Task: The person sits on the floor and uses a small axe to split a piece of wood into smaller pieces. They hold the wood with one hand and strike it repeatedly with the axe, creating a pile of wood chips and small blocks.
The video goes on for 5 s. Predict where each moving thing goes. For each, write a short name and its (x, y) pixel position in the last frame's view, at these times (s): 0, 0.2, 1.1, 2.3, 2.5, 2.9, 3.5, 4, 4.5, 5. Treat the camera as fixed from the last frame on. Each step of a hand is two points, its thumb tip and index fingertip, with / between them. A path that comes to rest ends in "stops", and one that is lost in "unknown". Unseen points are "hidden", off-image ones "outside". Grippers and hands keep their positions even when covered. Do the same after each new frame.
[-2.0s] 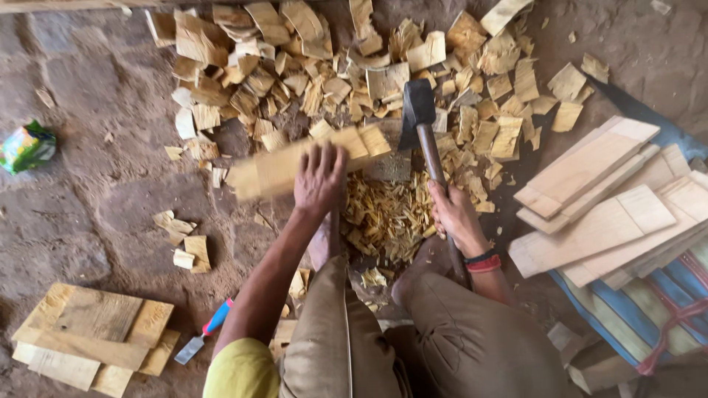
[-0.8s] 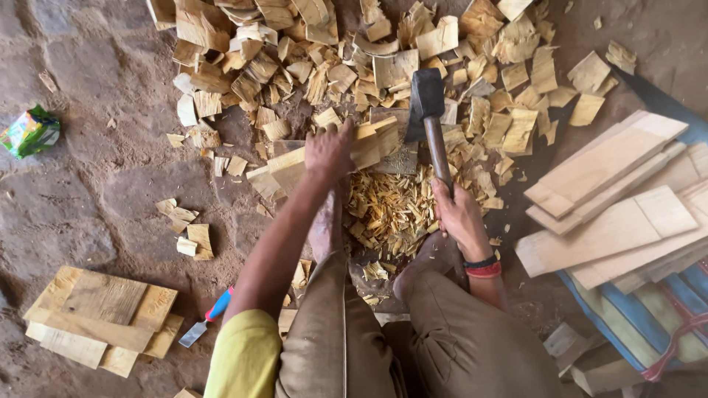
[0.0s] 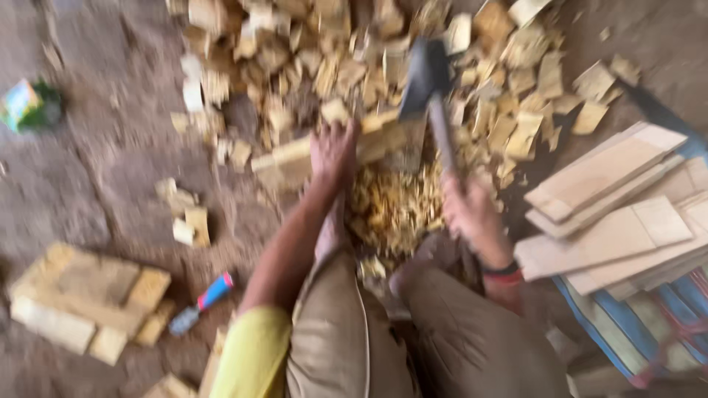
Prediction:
small axe with wooden handle: (437, 113) (487, 82) (432, 121) (458, 71) (437, 102) (463, 73) (465, 73) (464, 76) (447, 121) (420, 142)
notched yellowish wooden plank: (330, 150) (329, 151) (331, 150) (345, 144) (339, 146) (338, 147) (339, 147) (339, 147) (339, 147) (333, 148)
right hand: (450, 179)/(446, 193) (480, 158)/(471, 175) (435, 173)/(435, 192) (467, 143)/(465, 157) (451, 164)/(454, 185) (475, 149)/(474, 166) (475, 152)/(474, 169) (475, 153)/(471, 168) (462, 177)/(458, 192) (430, 183)/(434, 201)

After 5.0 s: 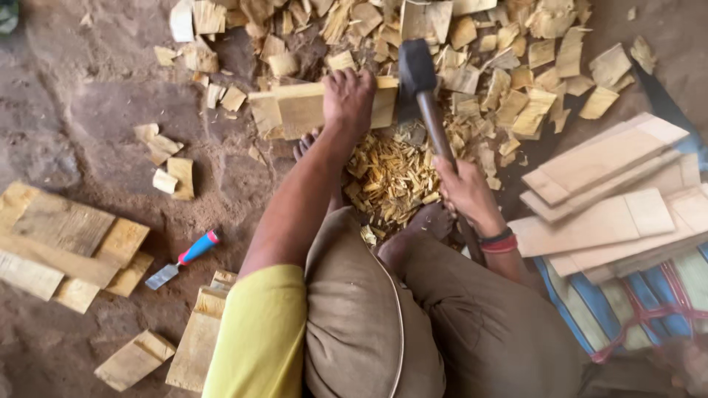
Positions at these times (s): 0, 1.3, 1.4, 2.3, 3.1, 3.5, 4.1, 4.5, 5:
small axe with wooden handle: (428, 108) (428, 121) (464, 89) (517, 95) (430, 121) (495, 98) (473, 90) (447, 122) (445, 125)
notched yellowish wooden plank: (332, 106) (330, 110) (331, 109) (331, 110) (330, 111) (330, 111) (332, 110) (328, 106) (318, 67)
left hand: (352, 117)/(361, 68) (349, 119)/(361, 75) (351, 113)/(363, 72) (349, 111)/(360, 74) (350, 112)/(360, 69) (348, 110)/(360, 74) (348, 114)/(358, 81) (352, 129)/(362, 64) (350, 102)/(326, 22)
right hand: (433, 153)/(435, 172) (428, 168)/(427, 188) (464, 160)/(456, 175) (498, 144)/(483, 162) (431, 166)/(429, 186) (481, 146)/(472, 165) (465, 153)/(458, 170) (442, 176)/(440, 192) (441, 175)/(442, 195)

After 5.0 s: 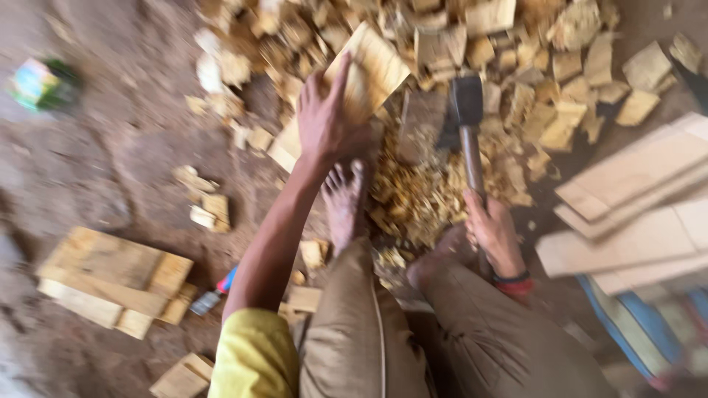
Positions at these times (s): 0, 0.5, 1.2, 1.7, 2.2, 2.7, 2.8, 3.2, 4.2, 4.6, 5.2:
small axe with wooden handle: (469, 142) (464, 135) (463, 136) (458, 141) (455, 145) (464, 140) (470, 135) (553, 84) (451, 126) (655, 66) (655, 77)
notched yellowish wooden plank: (337, 97) (300, 103) (334, 126) (336, 86) (337, 97) (353, 124) (355, 126) stops
left hand: (371, 127)/(342, 56) (307, 106)/(241, 27) (322, 100)/(286, 60) (345, 134)/(336, 77) (355, 126)/(358, 66) (375, 138)/(382, 97) (369, 140)/(382, 97) (372, 128)/(379, 112) (374, 137)/(377, 107) (370, 134)/(376, 100) (373, 138)/(374, 100)
right hand: (468, 192)/(470, 212) (463, 182)/(463, 203) (461, 185)/(462, 205) (457, 192)/(453, 204) (455, 196)/(452, 213) (462, 205)/(459, 208) (466, 200)/(462, 204) (533, 181)/(518, 193) (464, 186)/(459, 202) (589, 177)/(565, 195) (598, 170)/(572, 194)

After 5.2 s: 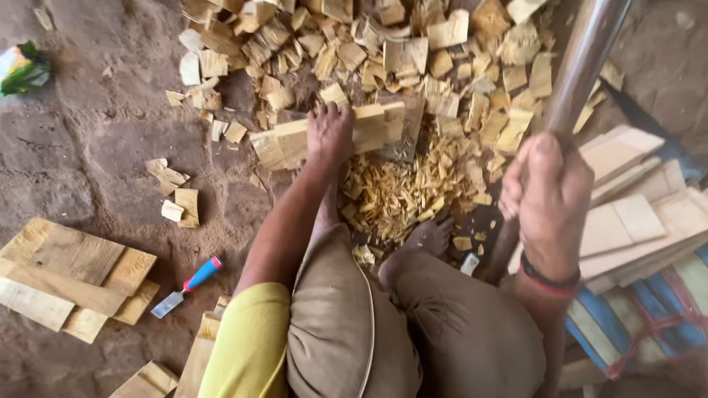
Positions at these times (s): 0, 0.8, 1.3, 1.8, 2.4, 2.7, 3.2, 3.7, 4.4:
small axe with wooden handle: (575, 72) (515, 97) (577, 95) (471, 104) (421, 138) (553, 112) (447, 117) (421, 124) (430, 141)
left hand: (346, 142)/(347, 106) (337, 147)/(341, 115) (343, 148)/(340, 117) (352, 144)/(342, 110) (335, 149)/(337, 120) (333, 151)/(335, 123) (352, 146)/(343, 107) (332, 152)/(336, 125) (336, 154)/(337, 122)
right hand: (538, 153)/(519, 177) (492, 155)/(479, 173) (554, 151)/(529, 171) (466, 171)/(459, 191) (425, 189)/(421, 206) (542, 152)/(517, 181) (451, 188)/(446, 200) (424, 181)/(421, 200) (431, 195)/(427, 212)

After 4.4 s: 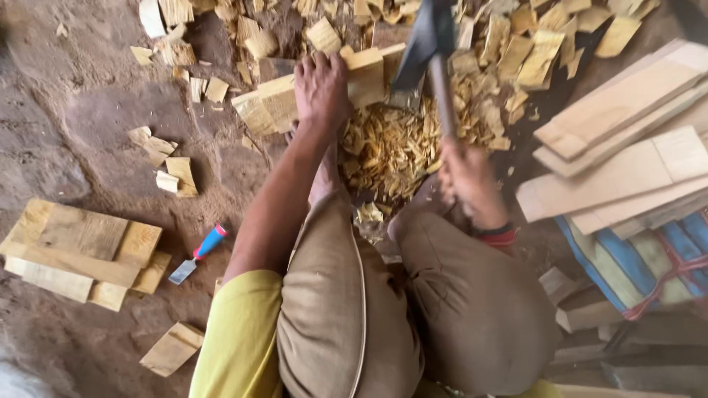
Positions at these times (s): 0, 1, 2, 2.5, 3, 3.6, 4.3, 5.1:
small axe with wooden handle: (439, 75) (555, 44) (457, 48) (416, 94) (473, 55) (437, 60) (422, 68) (419, 69)
left hand: (334, 101)/(331, 61) (333, 94)/(332, 63) (348, 96)/(338, 45) (337, 97)/(333, 60) (334, 97)/(333, 63) (349, 96)/(356, 24) (359, 22)/(338, 3) (359, 81)/(362, 77)
right hand: (442, 140)/(438, 160) (530, 96)/(514, 119) (459, 130)/(448, 146) (423, 146)/(421, 165) (466, 118)/(460, 140) (438, 122)/(436, 142) (426, 130)/(424, 152) (423, 136)/(418, 156)

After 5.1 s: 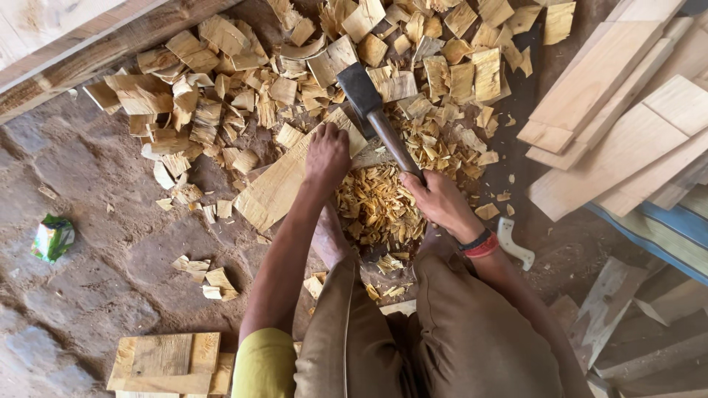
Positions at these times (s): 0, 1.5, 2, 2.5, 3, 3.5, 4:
small axe with wooden handle: (381, 124) (388, 118) (368, 126) (366, 129) (394, 79) (409, 65) (399, 109)
left hand: (342, 147)/(343, 142) (325, 185)/(307, 134) (329, 178)/(306, 141) (321, 170)/(309, 139) (321, 175)/(316, 143) (324, 172)/(315, 136) (334, 174)/(317, 133)
right hand: (407, 179)/(412, 196) (411, 177)/(415, 188) (393, 184)/(399, 192) (403, 181)/(409, 190) (424, 159)/(432, 173) (429, 149)/(433, 161) (427, 167)/(427, 177)

